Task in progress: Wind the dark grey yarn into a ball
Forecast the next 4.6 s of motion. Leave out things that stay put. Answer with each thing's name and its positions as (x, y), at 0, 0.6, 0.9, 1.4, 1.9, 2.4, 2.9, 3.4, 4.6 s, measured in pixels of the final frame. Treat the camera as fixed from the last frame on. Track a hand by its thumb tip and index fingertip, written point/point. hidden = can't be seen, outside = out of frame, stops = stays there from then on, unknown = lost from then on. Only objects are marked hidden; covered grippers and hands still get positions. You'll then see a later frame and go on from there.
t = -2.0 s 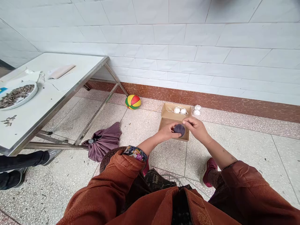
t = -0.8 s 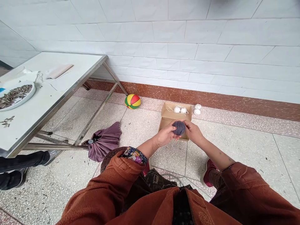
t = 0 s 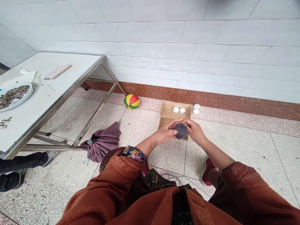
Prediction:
large dark grey yarn ball: (180, 131) (179, 129) (175, 121) (182, 131) (171, 122) (173, 121) (181, 132) (174, 126) (182, 131)
left hand: (178, 132)/(183, 121) (180, 133)/(181, 119) (175, 122)/(176, 117) (181, 134)/(182, 118) (175, 125)/(173, 119) (174, 122)/(174, 118) (179, 135)/(183, 121) (178, 132)/(177, 122) (181, 138)/(184, 122)
right hand: (181, 123)/(181, 127) (183, 122)/(183, 124) (179, 127)/(179, 131) (184, 121)/(184, 124) (178, 132)/(177, 135) (177, 130)/(176, 134) (184, 123)/(183, 126) (177, 134)/(176, 136) (184, 123)/(184, 126)

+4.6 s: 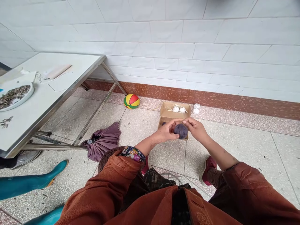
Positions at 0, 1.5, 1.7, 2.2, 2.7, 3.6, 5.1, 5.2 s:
large dark grey yarn ball: (181, 131) (173, 123) (174, 125) (179, 129) (171, 124) (168, 124) (171, 146) (173, 152)
left hand: (180, 137)/(183, 121) (175, 124)/(174, 119) (176, 129)/(177, 121) (178, 131)/(182, 121) (176, 128)/(174, 119) (172, 129)/(170, 120) (176, 152)/(174, 142) (177, 157)/(177, 145)
right hand: (183, 122)/(183, 126) (177, 132)/(177, 136) (179, 129)/(181, 131) (181, 123)/(182, 126) (176, 132)/(175, 134) (173, 136)/(173, 138) (173, 157)/(172, 158) (174, 154)/(173, 155)

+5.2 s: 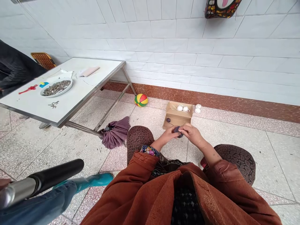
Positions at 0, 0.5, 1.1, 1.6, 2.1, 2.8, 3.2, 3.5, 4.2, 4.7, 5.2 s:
large dark grey yarn ball: (178, 132) (178, 122) (172, 113) (177, 118) (175, 112) (181, 120) (175, 113) (176, 117) (175, 113) (181, 123) (179, 116)
left hand: (181, 133)/(181, 128) (177, 123)/(181, 116) (174, 114)/(172, 109) (178, 120)/(178, 114) (176, 114)/(176, 110) (181, 122)/(183, 117) (177, 115)/(177, 111) (180, 122)/(180, 115) (176, 114)/(177, 110) (182, 125)/(185, 118) (177, 117)/(182, 111)
right hand: (179, 130)/(178, 132) (182, 118)/(181, 121) (178, 124)/(176, 125) (179, 112)/(177, 114) (180, 119)/(179, 121) (183, 112)/(182, 115) (180, 120)/(179, 122) (181, 119)/(180, 122) (181, 119)/(180, 121) (182, 117)/(182, 119) (183, 119)/(181, 121)

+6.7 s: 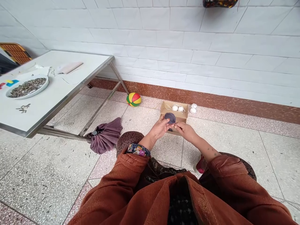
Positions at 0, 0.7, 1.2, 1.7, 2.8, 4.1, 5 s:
large dark grey yarn ball: (170, 119) (177, 130) (173, 121) (174, 127) (178, 129) (172, 123) (176, 127)
left hand: (171, 120)/(170, 116) (177, 130)/(180, 126) (171, 123)/(175, 118) (176, 132)/(177, 122) (175, 132)/(180, 120) (170, 124)/(174, 117) (174, 128)/(180, 120)
right hand: (175, 127)/(174, 129) (177, 123)/(177, 125) (176, 124)/(175, 126) (178, 125)/(178, 126) (180, 122)/(179, 124) (177, 126)/(176, 128) (179, 123)/(178, 125)

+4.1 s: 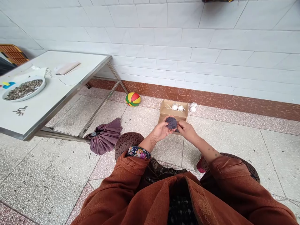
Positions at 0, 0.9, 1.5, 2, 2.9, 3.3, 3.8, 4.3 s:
large dark grey yarn ball: (171, 123) (175, 127) (173, 128) (168, 121) (167, 120) (177, 130) (168, 122) (178, 129)
left hand: (170, 124)/(173, 117) (174, 128)/(179, 120) (175, 132)/(174, 118) (170, 123)/(169, 117) (169, 121)/(169, 116) (176, 132)/(180, 121) (170, 121)/(170, 117) (176, 131)/(180, 121)
right hand: (177, 126)/(176, 128) (179, 123)/(178, 125) (177, 124)/(176, 126) (172, 131)/(172, 133) (172, 133)/(172, 134) (179, 120)/(179, 123) (173, 132)/(173, 134) (179, 121)/(179, 124)

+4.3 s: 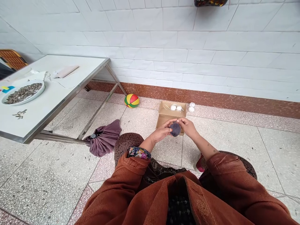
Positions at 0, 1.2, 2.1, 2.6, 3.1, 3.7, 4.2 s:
large dark grey yarn ball: (175, 129) (170, 122) (172, 126) (169, 123) (172, 124) (176, 131) (166, 122)
left hand: (173, 130)/(177, 120) (172, 125)/(171, 119) (171, 127)/(176, 119) (173, 127)/(170, 120) (172, 126)/(173, 118) (176, 133)/(177, 120) (169, 123)/(166, 118)
right hand: (177, 121)/(177, 124) (174, 127)/(175, 130) (177, 125)/(175, 127) (173, 130)/(172, 132) (174, 126)/(174, 128) (177, 121)/(176, 123) (170, 132)/(170, 134)

